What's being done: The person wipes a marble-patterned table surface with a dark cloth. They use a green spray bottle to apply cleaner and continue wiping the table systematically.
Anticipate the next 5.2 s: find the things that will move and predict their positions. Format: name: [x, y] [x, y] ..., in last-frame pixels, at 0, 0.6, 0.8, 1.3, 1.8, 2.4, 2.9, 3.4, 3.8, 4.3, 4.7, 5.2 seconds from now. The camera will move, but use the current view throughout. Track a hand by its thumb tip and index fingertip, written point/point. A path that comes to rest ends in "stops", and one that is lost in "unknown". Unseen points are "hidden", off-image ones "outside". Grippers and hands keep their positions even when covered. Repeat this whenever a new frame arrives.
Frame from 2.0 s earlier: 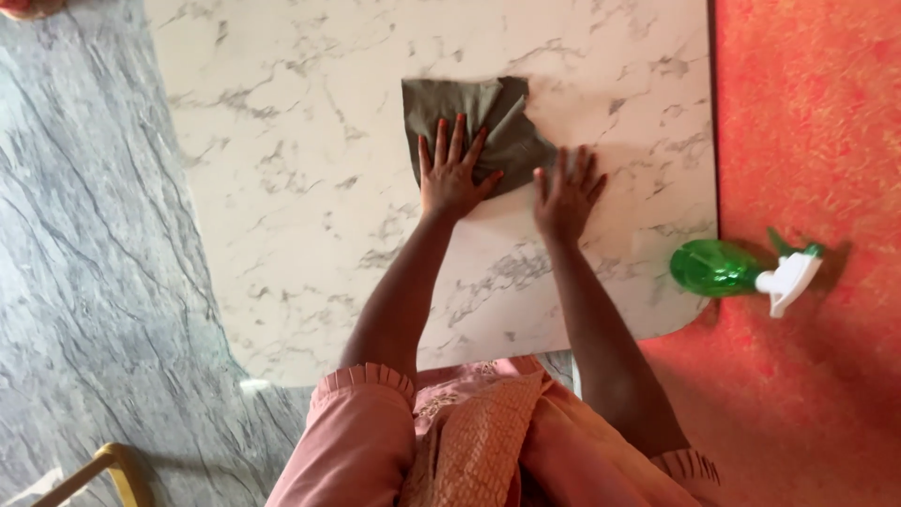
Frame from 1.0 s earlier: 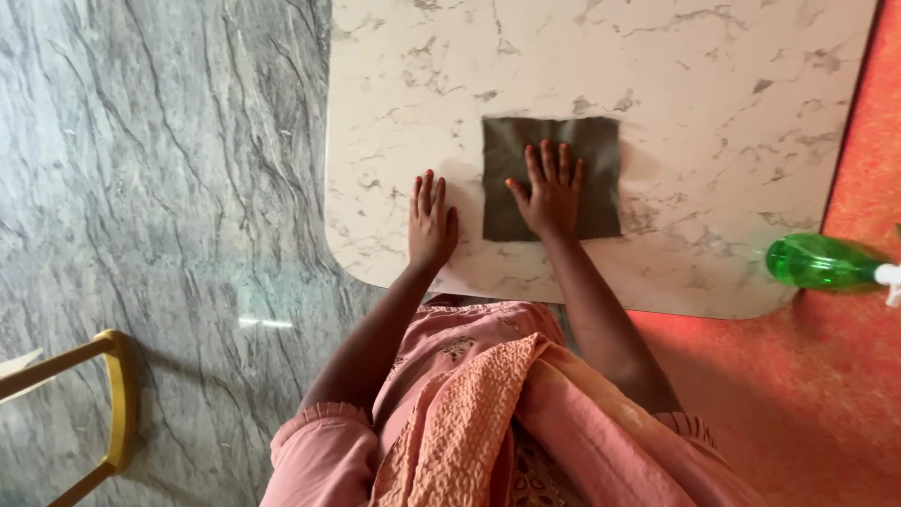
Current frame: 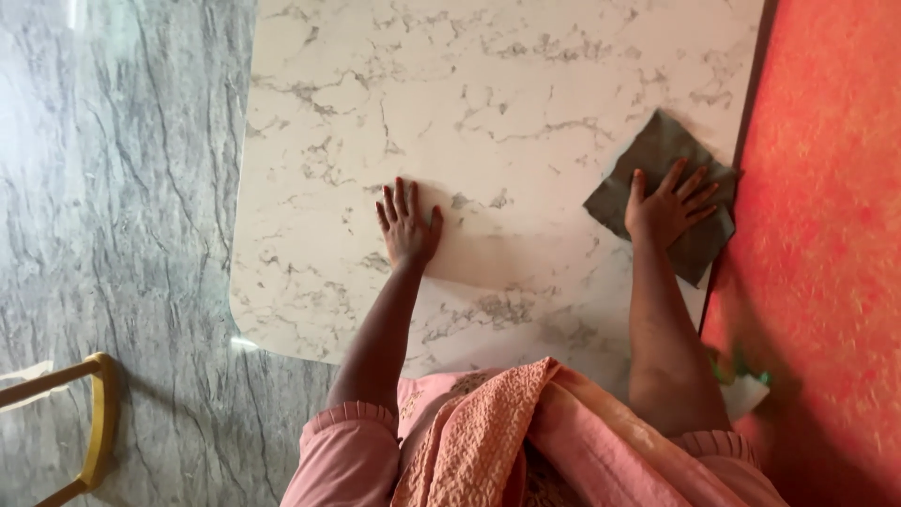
dark cloth: [663, 196] [662, 118] [591, 117] [496, 211] [512, 271] [475, 226] [461, 167] [444, 118] [423, 95] [428, 175] [479, 245] [600, 254]
left hand: [437, 208]/[410, 181] [439, 208]/[412, 180] [437, 209]/[410, 182] [436, 212]/[410, 185] [436, 212]/[412, 184] [338, 195]/[339, 171] [333, 187]/[307, 158] [332, 179]/[306, 151] [327, 175]/[301, 147] [319, 177]/[294, 148] [317, 193]/[288, 176] [404, 235]/[378, 213]
right hand: [636, 171]/[686, 159] [630, 91]/[685, 83] [555, 102]/[606, 81] [462, 218]/[489, 179] [469, 285]/[494, 238] [430, 242]/[452, 192] [416, 181]/[442, 134] [397, 127]/[432, 86] [383, 104]/[422, 65] [394, 193]/[415, 146] [444, 261]/[467, 217] [554, 241]/[603, 212]

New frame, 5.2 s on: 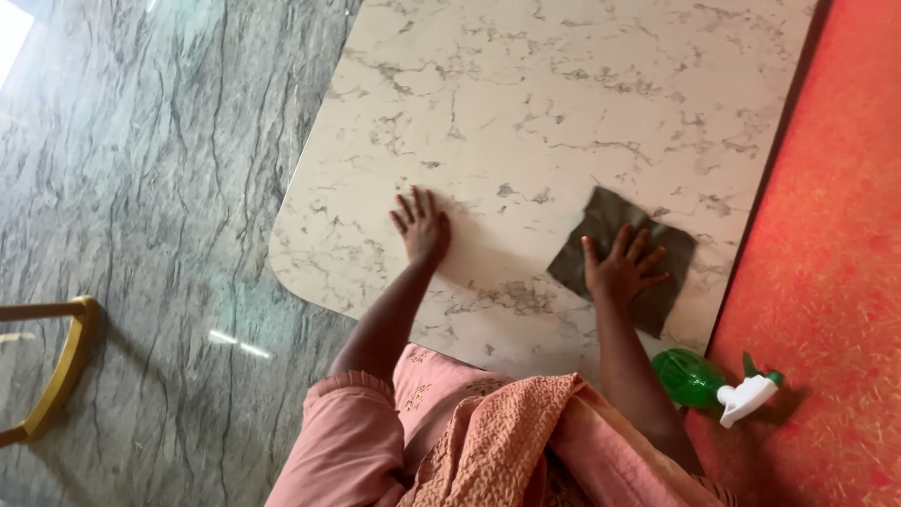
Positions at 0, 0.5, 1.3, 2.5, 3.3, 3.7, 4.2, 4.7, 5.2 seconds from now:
dark cloth: [624, 259] [699, 265] [743, 175] [596, 116] [742, 151] [731, 204] [675, 265] [599, 289] [600, 277]
left hand: [444, 214]/[425, 190] [545, 206]/[539, 174] [569, 152]/[555, 122] [577, 144]/[553, 118] [580, 142]/[557, 112] [585, 142]/[561, 111] [583, 149]/[561, 111] [549, 178]/[547, 144] [536, 178]/[534, 146]
right hand: [585, 239]/[631, 224] [674, 227]/[731, 242] [721, 148]/[777, 151] [562, 115]/[596, 85] [721, 121]/[768, 125] [723, 174]/[766, 187] [665, 228]/[707, 248] [578, 261]/[622, 270] [574, 246]/[622, 252]

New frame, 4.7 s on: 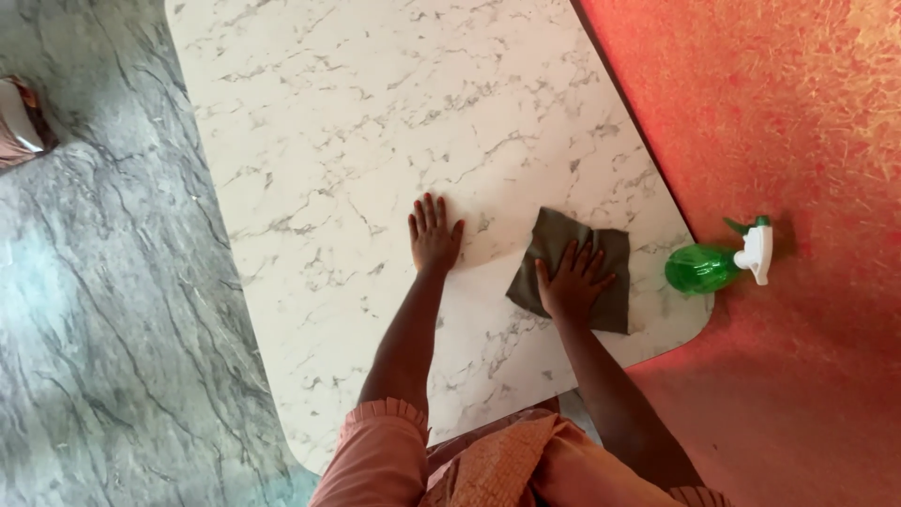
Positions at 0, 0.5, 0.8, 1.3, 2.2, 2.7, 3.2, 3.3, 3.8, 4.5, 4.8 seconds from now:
dark cloth: [573, 270] [565, 262] [577, 227] [585, 141] [578, 106] [608, 171] [583, 258] [568, 274] [518, 280] [514, 168] [542, 122]
right hand: [539, 263]/[576, 240] [526, 256]/[564, 229] [536, 220]/[575, 193] [547, 139]/[586, 109] [545, 105]/[583, 79] [573, 162]/[615, 142] [545, 253]/[584, 229] [529, 273]/[566, 245] [480, 300]/[494, 258] [477, 183]/[489, 145] [504, 130]/[518, 96]

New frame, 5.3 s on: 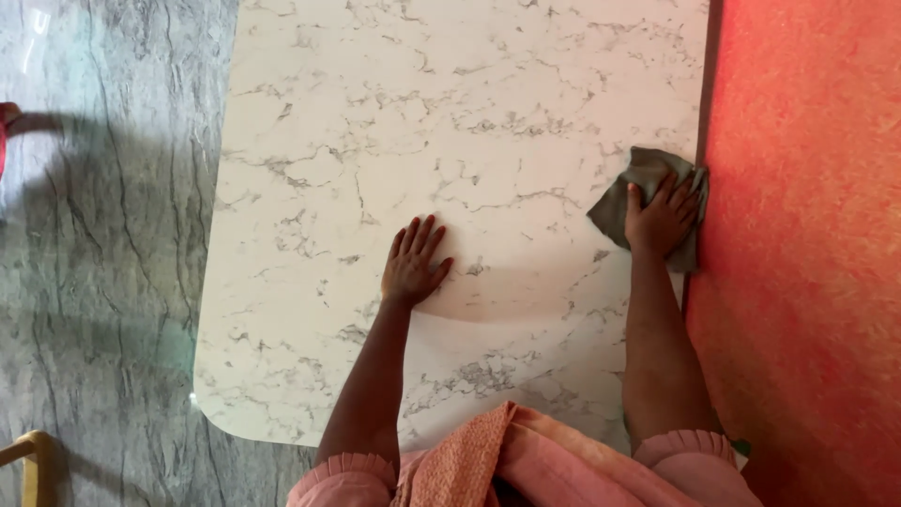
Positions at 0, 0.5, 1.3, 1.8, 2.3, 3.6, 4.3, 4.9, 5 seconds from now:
dark cloth: [653, 208] [579, 200] [492, 309] [574, 347] [635, 325] [520, 337] [531, 390] [476, 323] [478, 310]
left hand: [450, 260]/[440, 225] [454, 259]/[444, 225] [455, 276]/[440, 235] [441, 291]/[438, 258] [432, 288]/[432, 262] [430, 283]/[424, 250] [398, 296]/[398, 280] [381, 271]/[377, 256] [381, 270]/[376, 255]
right hand: [630, 186]/[676, 174] [550, 183]/[594, 170] [467, 303]/[484, 279] [557, 331]/[584, 316] [623, 300]/[661, 295] [495, 325]/[522, 308] [508, 370]/[547, 362] [436, 317]/[468, 285] [439, 303]/[470, 272]

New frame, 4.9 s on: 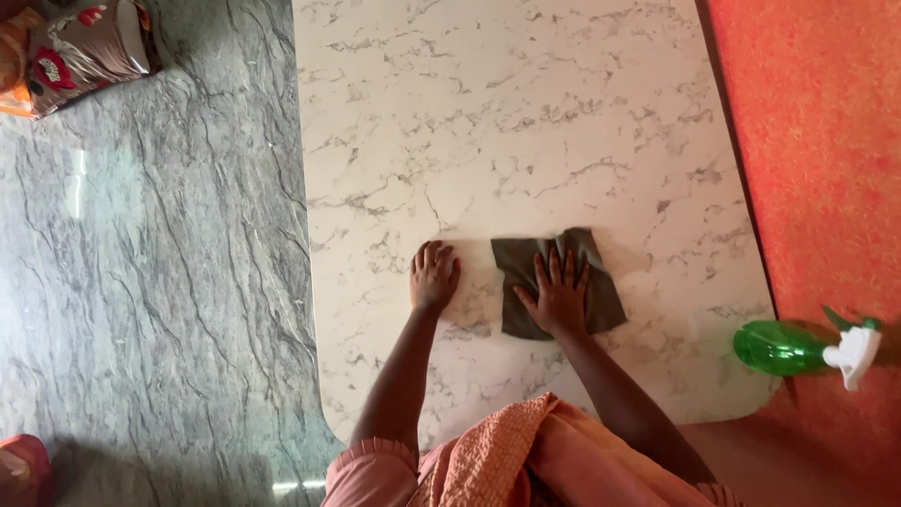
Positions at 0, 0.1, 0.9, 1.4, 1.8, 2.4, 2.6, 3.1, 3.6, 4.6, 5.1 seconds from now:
dark cloth: [556, 284] [554, 272] [552, 168] [537, 268] [534, 316] [518, 305] [513, 309] [467, 319] [385, 332] [341, 207] [316, 164]
left hand: [456, 260]/[449, 248] [456, 260]/[447, 247] [458, 254]/[446, 238] [460, 259]/[447, 241] [465, 263]/[455, 246] [527, 303]/[502, 270] [553, 313]/[537, 274] [506, 320]/[487, 280] [421, 321]/[392, 288] [367, 193]/[338, 170] [337, 149]/[304, 132]
right hand: [517, 290]/[538, 252] [516, 277]/[536, 241] [515, 172]/[541, 142] [492, 287]/[517, 238] [527, 315]/[552, 277] [561, 307]/[579, 283] [564, 311]/[586, 284] [572, 313]/[596, 283] [524, 288]/[543, 258] [492, 164]/[512, 132] [479, 163]/[497, 130]

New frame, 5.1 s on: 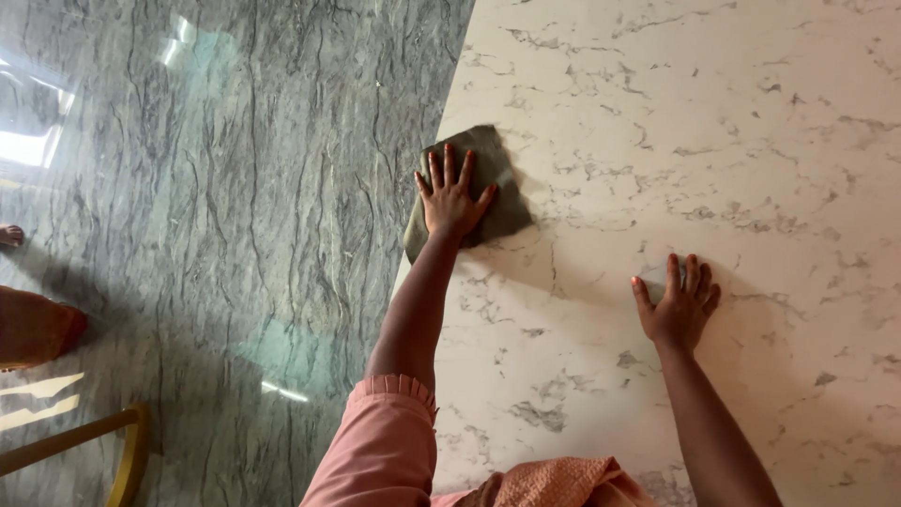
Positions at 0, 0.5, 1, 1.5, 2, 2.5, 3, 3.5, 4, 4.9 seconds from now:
dark cloth: [463, 190] [491, 167] [619, 240] [571, 245] [472, 179] [607, 217] [632, 250] [563, 277] [458, 289] [597, 264]
left hand: [494, 188]/[469, 149] [533, 159]/[503, 123] [663, 262]/[665, 213] [612, 265]/[612, 217] [501, 162]/[464, 131] [662, 237]/[649, 185] [681, 279]/[689, 229] [607, 306]/[607, 251] [503, 288]/[472, 244] [655, 293]/[638, 233]
right hand: [635, 282]/[675, 257] [626, 286]/[667, 263] [649, 285]/[691, 263] [667, 272]/[701, 258] [664, 275]/[697, 263] [666, 277]/[703, 261] [678, 273]/[705, 259] [661, 280]/[675, 268] [677, 377]/[706, 350] [679, 372]/[708, 348]

